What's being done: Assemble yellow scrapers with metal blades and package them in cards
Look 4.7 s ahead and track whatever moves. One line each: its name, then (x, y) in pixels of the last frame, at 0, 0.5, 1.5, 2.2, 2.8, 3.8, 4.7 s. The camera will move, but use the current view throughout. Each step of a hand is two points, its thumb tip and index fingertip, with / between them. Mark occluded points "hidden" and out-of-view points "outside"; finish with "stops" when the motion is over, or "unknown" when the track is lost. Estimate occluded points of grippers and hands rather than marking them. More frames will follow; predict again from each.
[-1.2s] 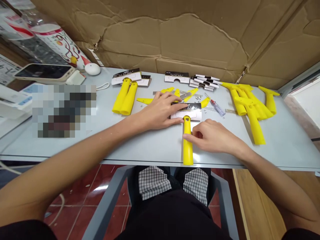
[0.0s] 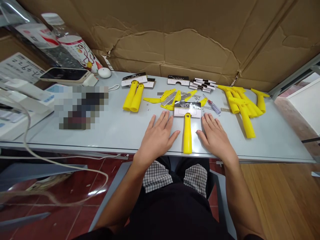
yellow scraper with card sleeve: (187, 125) (187, 125) (146, 86) (143, 89) stops
yellow scraper handle: (246, 118) (246, 118) (246, 118) (246, 118) (246, 118) (207, 119) (187, 126)
left hand: (178, 131)/(175, 115) (186, 124)/(184, 116) (149, 89)/(149, 86) (148, 92)/(143, 88) (160, 92)/(159, 84) (192, 104)/(192, 98) (186, 106)/(187, 106)
right hand: (198, 130)/(201, 117) (198, 131)/(201, 117) (198, 131)/(201, 118) (197, 131)/(201, 118) (197, 130)/(200, 118) (209, 129)/(210, 117) (209, 102)/(207, 104)

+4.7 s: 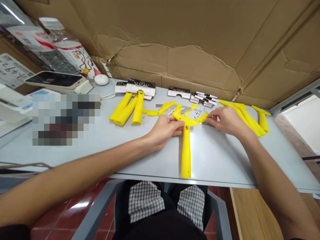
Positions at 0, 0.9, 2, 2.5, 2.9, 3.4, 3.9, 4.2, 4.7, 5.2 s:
yellow scraper handle: (186, 144) (200, 134) (207, 125) (194, 133) (186, 135) (186, 137) (186, 138) (185, 139) (186, 143) (186, 145)
metal scraper blade: hidden hidden hidden hidden hidden (210, 119) (207, 117) (202, 116) (195, 117) (191, 117)
left hand: (187, 121)/(188, 121) (200, 115)/(199, 115) (208, 105)/(208, 105) (196, 111)/(196, 111) (186, 114)/(187, 114) (186, 115)/(186, 115) (186, 116)/(186, 117) (187, 117)/(187, 118) (191, 121)/(190, 120) (192, 123)/(193, 122)
right hand: (211, 118)/(208, 119) (213, 123)/(214, 127) (214, 123)/(207, 126) (212, 124)/(208, 124) unknown

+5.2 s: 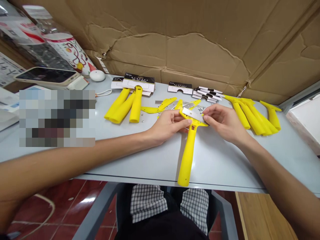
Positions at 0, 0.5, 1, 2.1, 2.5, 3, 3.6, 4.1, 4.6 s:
yellow scraper handle: (189, 146) (189, 145) (190, 147) (188, 145) (195, 143) (197, 142) (202, 135) (202, 137) (201, 138)
metal scraper blade: (194, 115) (193, 114) (192, 114) (193, 112) (194, 112) (197, 112) (201, 107) (200, 109) (199, 110)
left hand: (195, 121)/(196, 120) (195, 122)/(194, 121) (194, 123)/(195, 122) (188, 112)/(189, 116) (184, 111)/(185, 116) (185, 110)/(186, 116) (176, 110)/(177, 110) (175, 111)/(178, 107) (170, 99)/(176, 101)
right hand: (201, 118)/(203, 115) (200, 120)/(202, 118) (198, 119)/(197, 117) (201, 119)/(200, 112) (202, 114)/(205, 111) (205, 115)/(206, 112) (210, 112)/(212, 108) (208, 111)/(211, 110) (207, 113)/(210, 110)

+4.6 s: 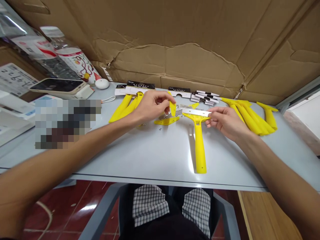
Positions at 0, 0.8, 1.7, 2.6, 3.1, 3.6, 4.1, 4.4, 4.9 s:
yellow scraper handle: (199, 139) (198, 143) (198, 143) (196, 142) (196, 142) (195, 144) (195, 147) (186, 145) (187, 147)
metal scraper blade: (197, 113) (198, 116) (199, 117) (196, 116) (193, 114) (193, 116) (192, 117) (187, 115) (187, 117)
yellow plastic clamp plate: (173, 107) (192, 112) (197, 115) (193, 113) (178, 106) (184, 106) stops
left hand: (169, 103)/(175, 105) (183, 114)/(184, 110) (189, 118)/(191, 115) (185, 111)/(183, 110) (179, 108)/(182, 105) (185, 115)/(185, 112) (183, 116)/(185, 119) (176, 114)/(178, 116) (177, 114)/(178, 119)
right hand: (205, 115)/(207, 113) (204, 117)/(205, 114) (201, 117)/(205, 116) (202, 116)/(204, 115) (203, 116)/(204, 113) (201, 116)/(202, 115) (199, 119)/(202, 117) (205, 113)/(201, 113) (205, 118)/(200, 118)

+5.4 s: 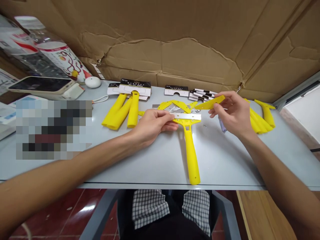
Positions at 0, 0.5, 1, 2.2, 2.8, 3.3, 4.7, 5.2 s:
yellow scraper handle: (190, 147) (197, 145) (197, 147) (195, 149) (197, 147) (197, 148) (193, 148) (196, 154)
yellow plastic clamp plate: (210, 103) (190, 117) (187, 119) (189, 121) (189, 121) (190, 121) (187, 121) (189, 125)
small metal screw: hidden hidden hidden hidden hidden hidden (205, 126) (196, 121)
left hand: (177, 115)/(177, 118) (179, 116)/(182, 120) (178, 117)/(183, 118) (180, 116)/(183, 122) (180, 118)/(181, 125) (181, 118)/(182, 125) (178, 118)/(179, 123) (182, 122)/(183, 130)
right hand: (212, 104)/(211, 96) (199, 109)/(201, 108) (195, 113)/(200, 112) (195, 118)/(198, 117) (196, 118)/(200, 115) (197, 118)/(200, 115) (209, 126)/(206, 128) (200, 118)/(197, 122)

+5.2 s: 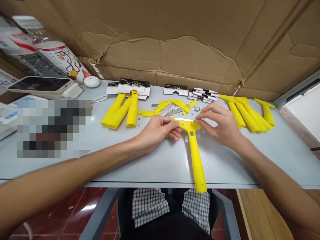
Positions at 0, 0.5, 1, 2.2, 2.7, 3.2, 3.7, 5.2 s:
yellow scraper handle: (195, 153) (195, 153) (196, 152) (191, 146) (192, 147) (191, 149) (187, 151) (182, 139)
metal scraper blade: (186, 120) (182, 119) (183, 119) (187, 114) (188, 114) (188, 115) (186, 116) (193, 109)
yellow plastic clamp plate: (188, 125) (186, 124) (187, 124) (187, 120) (188, 120) (188, 120) (186, 121) (191, 113)
small metal screw: (195, 120) (181, 124) (182, 123) (180, 119) (181, 119) (182, 120) (179, 120) (185, 110)
left hand: (181, 122)/(182, 129) (182, 121)/(183, 128) (182, 121)/(183, 127) (178, 116)/(179, 123) (179, 116)/(179, 123) (179, 116)/(180, 124) (184, 120)/(182, 124) (189, 125)/(187, 113)
right hand: (199, 118)/(196, 122) (185, 123)/(179, 126) (186, 129)/(182, 125) (197, 119)/(198, 118) (194, 122)/(196, 122) (194, 123)/(195, 123) (191, 125)/(192, 125) (198, 116)/(199, 118)

